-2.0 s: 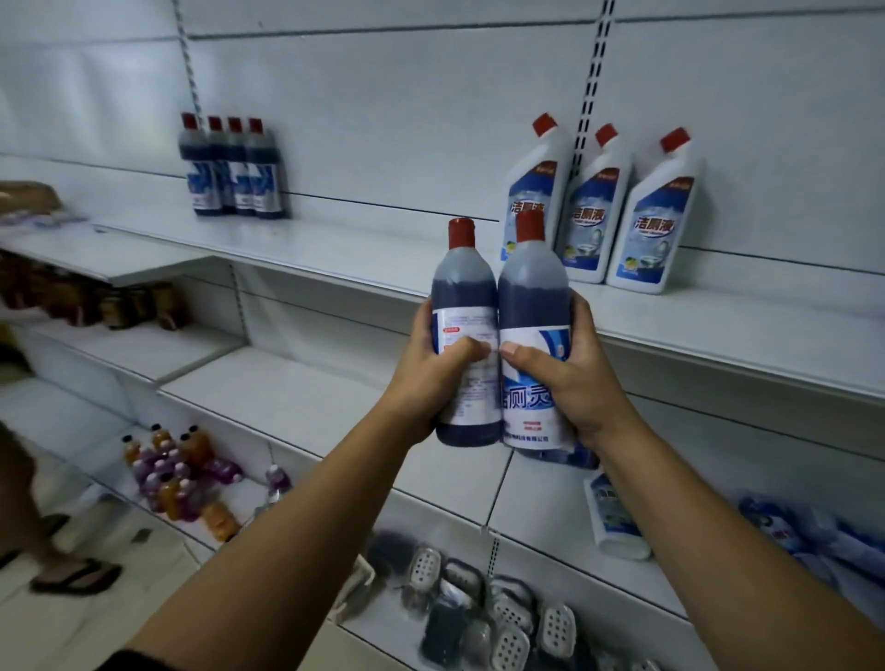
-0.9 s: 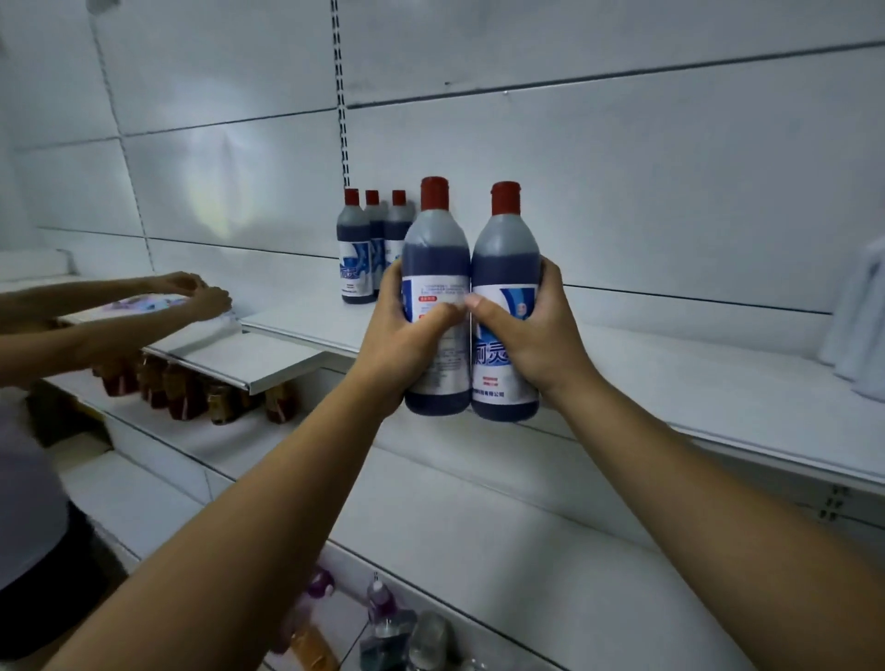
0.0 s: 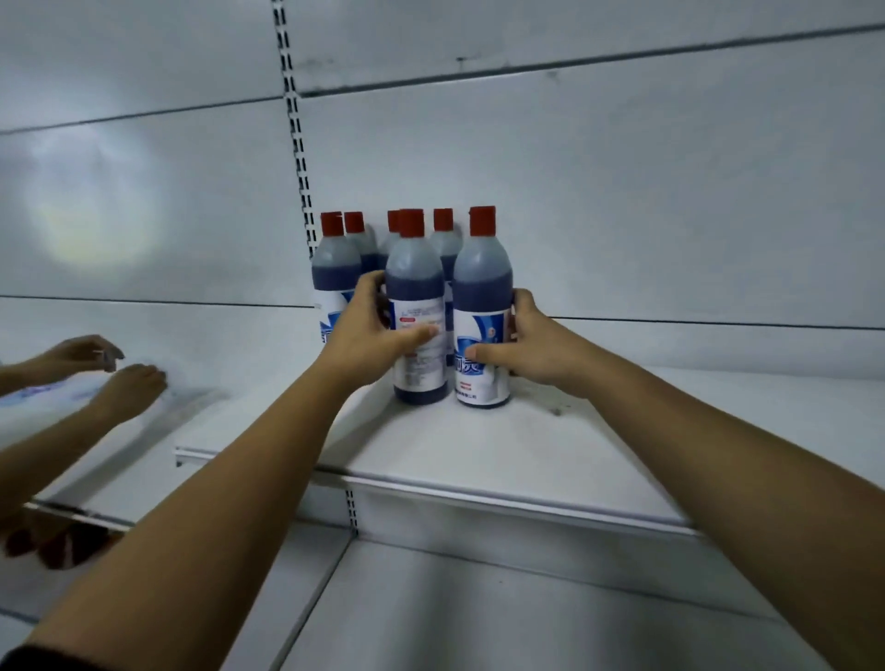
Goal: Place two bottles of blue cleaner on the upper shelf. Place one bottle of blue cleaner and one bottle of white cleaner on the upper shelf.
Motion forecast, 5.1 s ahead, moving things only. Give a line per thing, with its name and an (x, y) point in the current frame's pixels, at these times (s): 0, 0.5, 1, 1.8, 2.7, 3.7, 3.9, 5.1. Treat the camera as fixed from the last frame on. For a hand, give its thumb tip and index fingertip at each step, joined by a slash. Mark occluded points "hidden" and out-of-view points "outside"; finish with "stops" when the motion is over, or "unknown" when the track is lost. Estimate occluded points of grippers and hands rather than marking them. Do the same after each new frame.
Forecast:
dark blue cleaner bottle with white label: (416, 311) (393, 302) (388, 301) (383, 299) (375, 300) hidden hidden hidden
dark blue cleaner bottle with white label: (483, 313) (446, 301) (438, 300) (431, 301) (424, 300) hidden hidden hidden
left hand: (430, 326)/(395, 274) (413, 319)/(373, 265) (402, 337)/(370, 292) (401, 329)/(370, 300) (461, 418)/(443, 413) outside outside outside
right hand: (466, 352)/(490, 297) (433, 340)/(466, 296) (436, 353)/(462, 302) (424, 354)/(454, 307) (470, 416)/(487, 398) unknown

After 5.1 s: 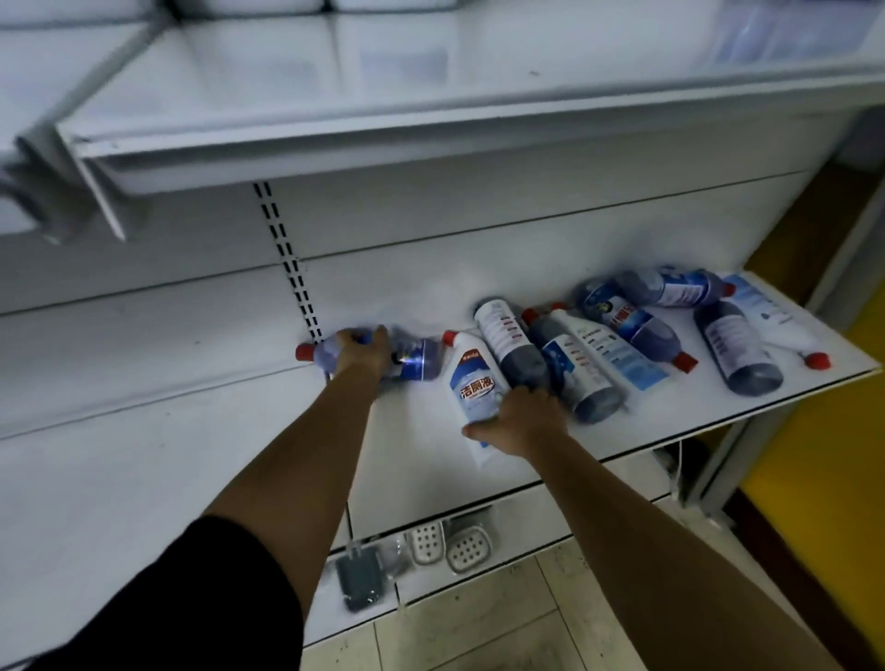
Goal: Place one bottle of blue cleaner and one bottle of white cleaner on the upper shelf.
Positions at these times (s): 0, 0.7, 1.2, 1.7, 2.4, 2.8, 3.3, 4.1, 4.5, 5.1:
blue cleaner bottle with cartoon label: (376, 356) (371, 415) (475, 477) (688, 544) hidden outside outside outside outside outside
white angled-neck cleaner bottle: (478, 389) (481, 407) (582, 435) outside hidden outside outside outside stops
left hand: (383, 324)/(366, 336) (392, 418)/(385, 416) (524, 499)/(486, 434) (860, 576)/(684, 469) unknown
right hand: (464, 426)/(519, 391) (448, 433)/(476, 417) (566, 511)/(586, 452) outside unknown

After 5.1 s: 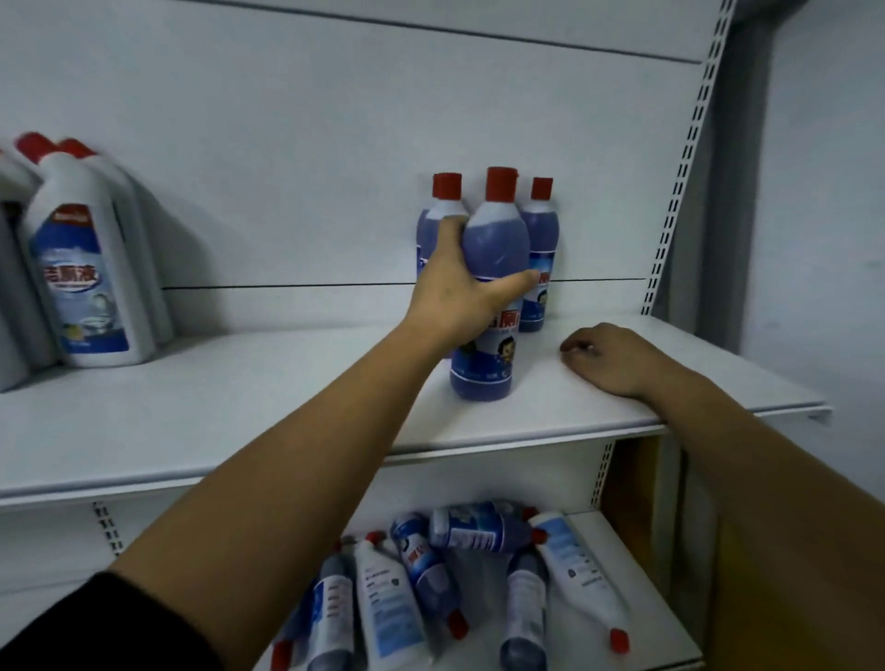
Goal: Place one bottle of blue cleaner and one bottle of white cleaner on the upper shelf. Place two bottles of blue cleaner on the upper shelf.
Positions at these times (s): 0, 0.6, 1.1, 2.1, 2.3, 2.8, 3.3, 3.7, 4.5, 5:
blue cleaner bottle with cartoon label: (491, 288) (517, 282) (503, 272) stops
dark blue cleaner bottle with white label: (292, 629) (292, 629) (292, 629) (292, 629) (292, 629) (292, 629) (292, 629) (289, 593) (204, 633) outside
dark blue cleaner bottle with white label: (330, 616) (330, 616) (330, 616) (330, 616) (330, 616) (330, 616) (330, 616) (328, 615) (293, 628) outside
left hand: (532, 269)/(480, 219) (568, 231)/(530, 206) (530, 238)/(513, 204) (331, 396)/(329, 371) (254, 426)/(269, 390) outside/(195, 591) (245, 629)/(280, 578) (272, 614)/(305, 575) (212, 585)/(231, 606) outside
right hand: (564, 354)/(559, 353) (577, 351)/(575, 344) (577, 352)/(576, 344) (456, 379)/(472, 365) (389, 399)/(406, 385) (309, 632)/(335, 555) (313, 641)/(343, 604) (301, 637)/(333, 600) (263, 618)/(291, 611) outside

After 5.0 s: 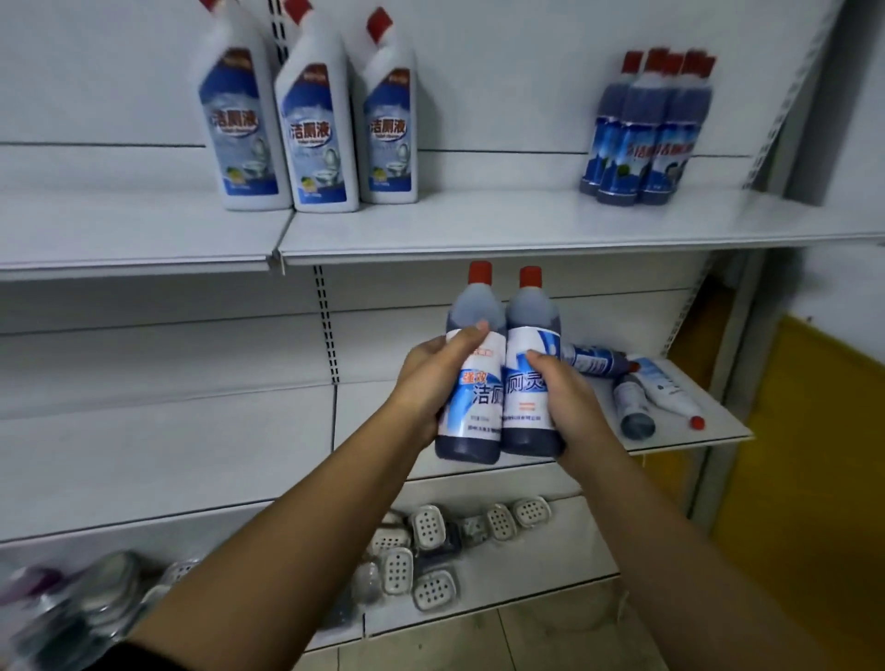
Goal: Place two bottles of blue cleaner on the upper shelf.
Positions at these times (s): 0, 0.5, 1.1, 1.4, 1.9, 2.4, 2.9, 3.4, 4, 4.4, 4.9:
dark blue cleaner bottle with white label: (473, 367) (320, 258) outside outside outside outside outside outside outside outside outside
dark blue cleaner bottle with white label: (532, 367) (407, 247) (82, 108) outside outside outside outside outside outside outside outside
left hand: (489, 332)/(487, 348) (315, 195)/(334, 222) outside outside outside outside outside outside outside outside outside
right hand: (520, 355)/(517, 354) (387, 245)/(390, 237) (49, 121)/(68, 108) outside outside outside outside outside outside outside outside

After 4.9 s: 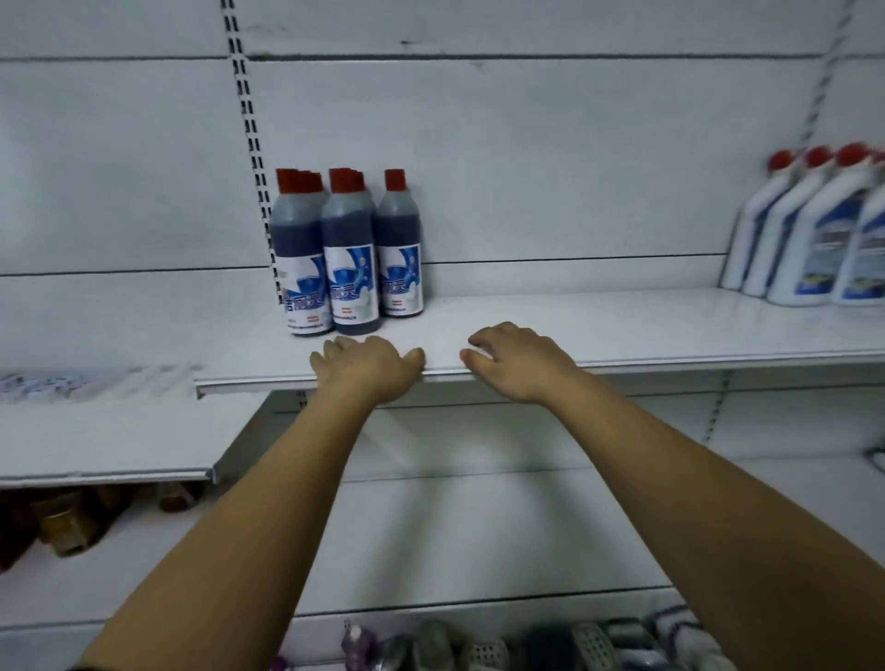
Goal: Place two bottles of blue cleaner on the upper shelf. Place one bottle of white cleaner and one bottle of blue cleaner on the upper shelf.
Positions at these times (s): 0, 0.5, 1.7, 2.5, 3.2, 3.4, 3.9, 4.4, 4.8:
left hand: (415, 351)/(371, 354) (783, 416)/(747, 365) outside outside outside outside outside outside outside
right hand: (462, 350)/(470, 337) (881, 462)/(865, 434) outside outside outside outside outside outside outside

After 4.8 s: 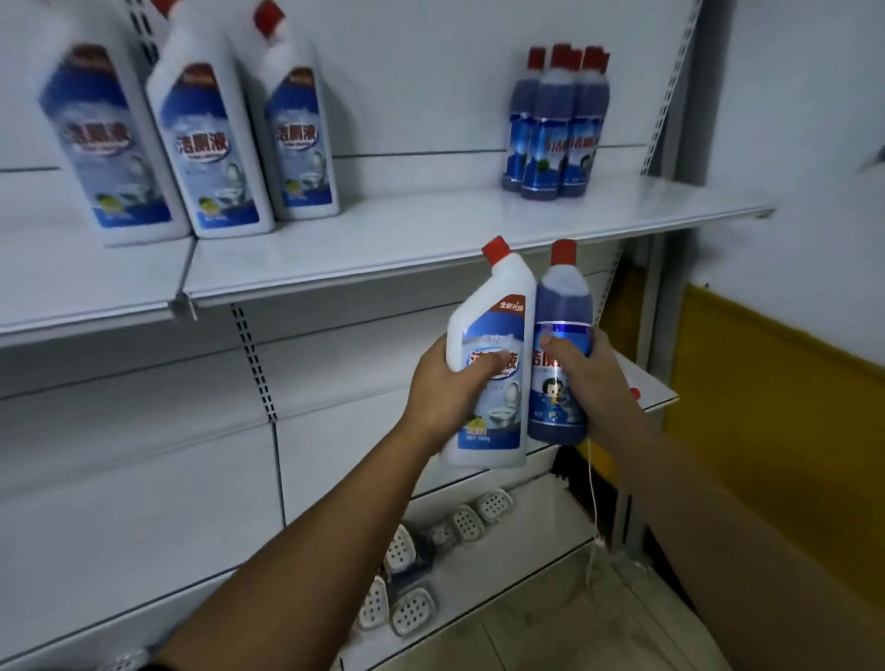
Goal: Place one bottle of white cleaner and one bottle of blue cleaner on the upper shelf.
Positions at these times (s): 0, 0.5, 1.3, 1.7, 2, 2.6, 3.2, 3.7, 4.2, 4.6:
white angled-neck cleaner bottle: (491, 362) (546, 214) (583, 116) (593, 115) (590, 117) (590, 117) (593, 116) (517, 121) (326, 119) (296, 121)
blue cleaner bottle with cartoon label: (560, 346) (628, 210) (655, 118) (640, 128) (621, 123) (606, 122) stops
left hand: (503, 355)/(495, 342) (565, 210)/(549, 195) (596, 109)/(570, 100) (603, 113)/(580, 101) (599, 117)/(579, 107) (604, 128)/(570, 119) (599, 127)/(581, 118) (524, 139)/(496, 107) (334, 139)/(301, 60) (303, 138)/(268, 70)
right hand: (541, 334)/(559, 327) (597, 204)/(625, 190) (640, 117)/(660, 95) (630, 128)/(637, 114) (616, 129)/(613, 115) (603, 160)/(608, 141) (610, 194)/(603, 198) (540, 213)/(517, 206) (357, 229)/(360, 221) (326, 224)/(338, 208)

